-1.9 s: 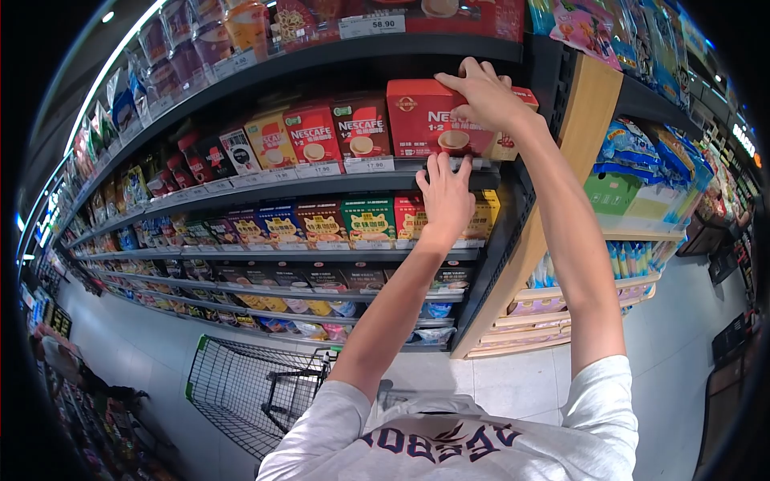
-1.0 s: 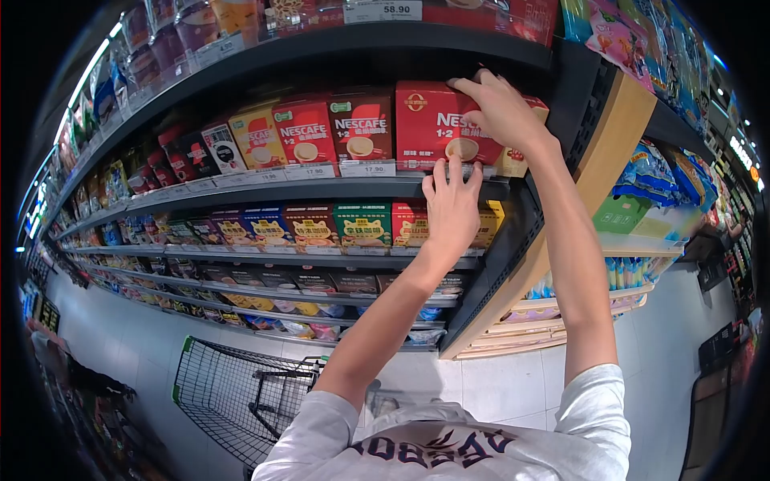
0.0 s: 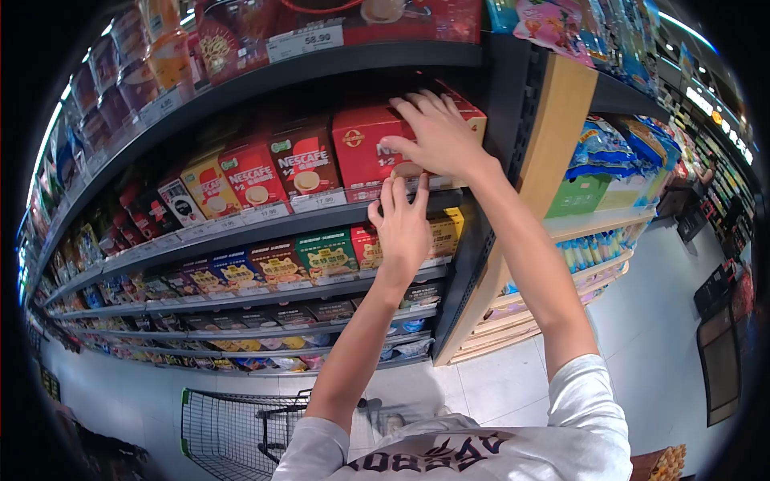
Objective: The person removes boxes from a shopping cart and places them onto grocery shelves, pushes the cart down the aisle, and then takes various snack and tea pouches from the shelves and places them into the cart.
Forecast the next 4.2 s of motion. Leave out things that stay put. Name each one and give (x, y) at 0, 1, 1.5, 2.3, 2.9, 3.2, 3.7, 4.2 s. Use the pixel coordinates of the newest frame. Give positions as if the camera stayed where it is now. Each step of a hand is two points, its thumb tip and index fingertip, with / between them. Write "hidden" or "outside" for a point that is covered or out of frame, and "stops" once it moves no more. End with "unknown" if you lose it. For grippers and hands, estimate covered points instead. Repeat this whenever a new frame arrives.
large red Nescafe box: (385, 147) (365, 153) (386, 145) (399, 143) (399, 143) (399, 143) hidden hidden
wire shopping cart with green trim: (250, 435) (250, 435) (250, 435) (261, 456) (237, 456) (216, 455) (184, 443) (157, 423)
left hand: (414, 218)/(422, 177) (421, 219)/(426, 176) (407, 254)/(403, 211) outside outside outside outside outside
right hand: (388, 144)/(397, 99) (384, 126)/(411, 107) (397, 112)/(410, 90) (331, 407)/(320, 384) (290, 397)/(298, 388) (264, 392)/(264, 387) (219, 388)/(222, 383) (186, 373)/(185, 367)

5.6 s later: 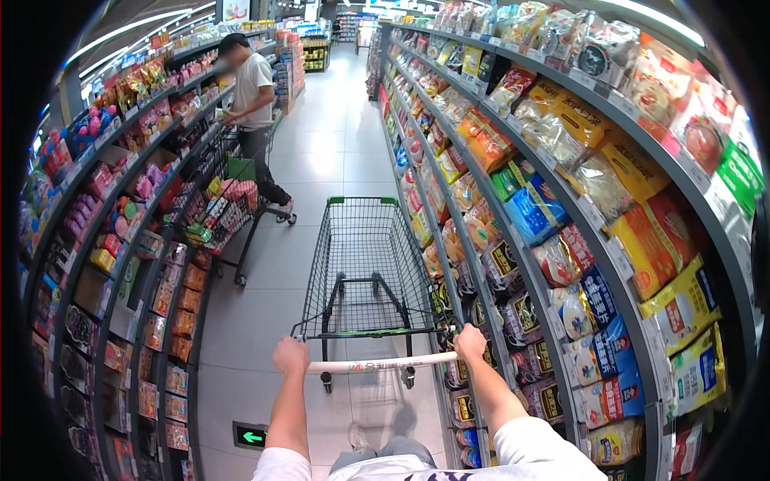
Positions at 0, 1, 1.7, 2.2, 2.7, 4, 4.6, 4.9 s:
wire shopping cart with green trim: (367, 277) (372, 195) (364, 162) (362, 153) (365, 136) (358, 106) (361, 92) (360, 86)
black smartphone: hidden hidden hidden hidden hidden (349, 74) (352, 113) hidden
left hand: (298, 347)/(292, 348) (313, 296)/(312, 303) (353, 247)/(357, 253) (346, 220)/(349, 227) (335, 191)/(333, 198) (341, 71)/(348, 71) (353, 109)/(351, 116) (351, 107)/(348, 115)
right hand: (461, 338)/(465, 336) (441, 239)/(443, 238) (427, 196)/(429, 194) (419, 183)/(424, 184) (416, 161)/(418, 163) (398, 116)/(400, 117) (393, 103)/(393, 104) (389, 97)/(390, 99)

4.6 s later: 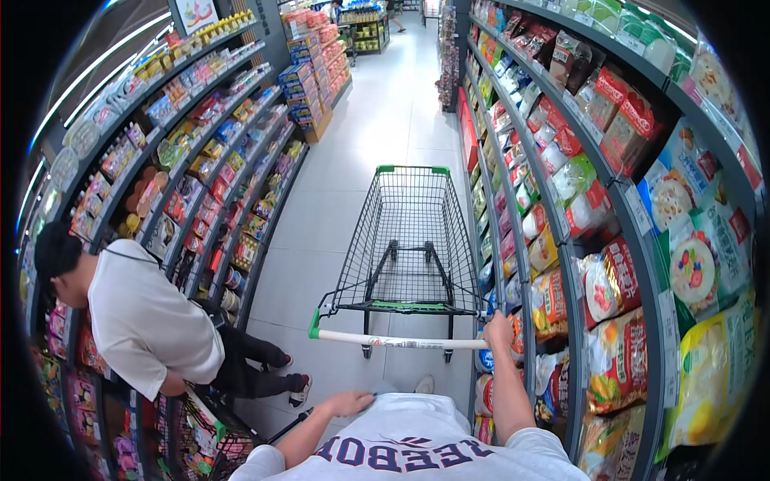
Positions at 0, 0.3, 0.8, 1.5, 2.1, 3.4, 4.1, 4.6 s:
wire shopping cart with green trim: (409, 250) (410, 211) (406, 169) (412, 126) (412, 100) (415, 85) stops
left hand: (372, 397)/(372, 394) (368, 371)/(366, 377) (370, 292)/(364, 305) (361, 157)/(353, 160) (371, 124)/(365, 128) unknown
right hand: (493, 321)/(494, 319) (488, 277)/(489, 277) (480, 228)/(481, 227) (471, 169)/(474, 169) (465, 133)/(469, 135) (458, 106)/(458, 108) stops

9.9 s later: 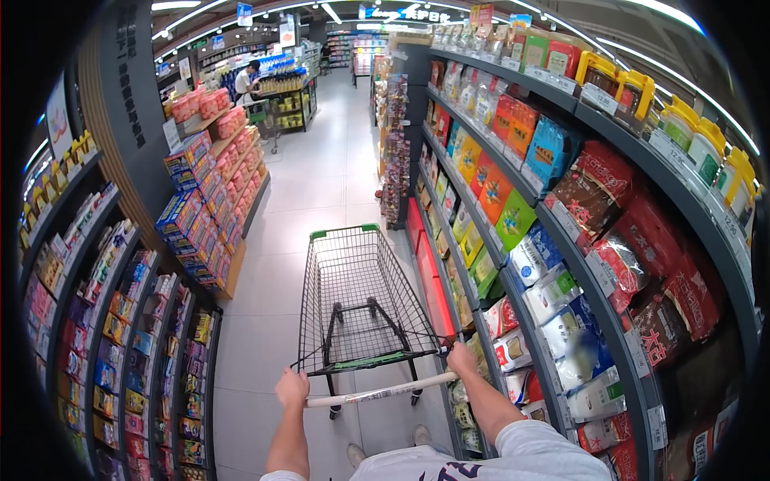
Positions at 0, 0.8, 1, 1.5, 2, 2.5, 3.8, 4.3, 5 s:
wire shopping cart with green trim: (359, 303) (351, 304) (351, 304) (351, 299) (343, 293) (334, 273) (332, 181) (326, 167) (334, 149)
left hand: (302, 373)/(290, 376) (304, 373)/(290, 375) (304, 372)/(290, 374) (303, 368)/(289, 369) (296, 357)/(282, 358) (291, 330)/(277, 331) (295, 215)/(285, 220) (294, 196)/(286, 198) (302, 174)/(294, 176)
right hand: (454, 353)/(454, 350) (454, 352)/(455, 350) (454, 351)/(455, 350) (452, 347)/(452, 346) (442, 343)/(445, 342) (426, 319)/(431, 320) (389, 205)/(395, 207) (378, 187)/(384, 187) (374, 164)/(381, 167)

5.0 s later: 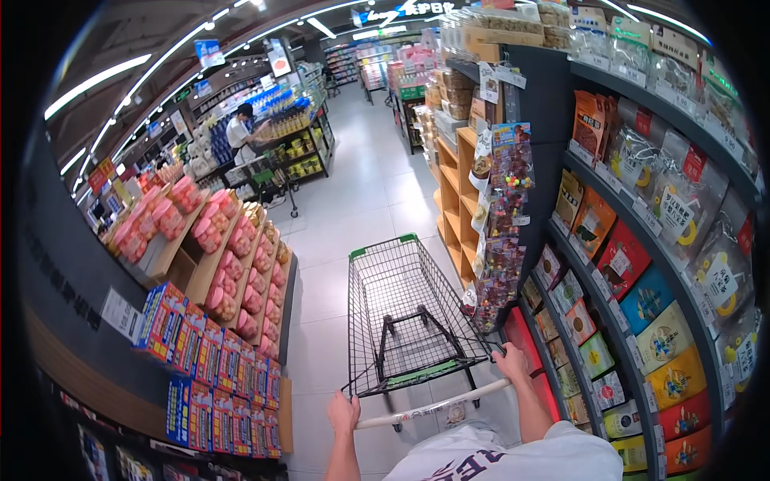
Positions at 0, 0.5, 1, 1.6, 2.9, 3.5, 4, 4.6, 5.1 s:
wire shopping cart with green trim: (403, 322) (400, 294) (389, 283) (385, 281) (369, 269) stops
white and brown Dove chocolate pouch: (484, 154) (484, 154) (485, 154) (459, 131) (364, 260) (372, 260) (370, 263) (359, 262) (373, 252)
left hand: (356, 397)/(342, 398) (351, 366)/(337, 362) (341, 356)/(328, 350) (338, 353)/(325, 347) (368, 293)/(366, 288) (378, 297)/(374, 291) (378, 298)/(372, 291) (372, 295)/(364, 291) (385, 297)/(372, 279)
right hand: (494, 354)/(504, 347) (464, 243)/(481, 233) (477, 178)/(476, 182) (460, 160)/(460, 163) (394, 286)/(399, 283) (392, 288)/(398, 281) (391, 291)/(398, 282) (383, 296)/(391, 281) (374, 295)/(380, 284)

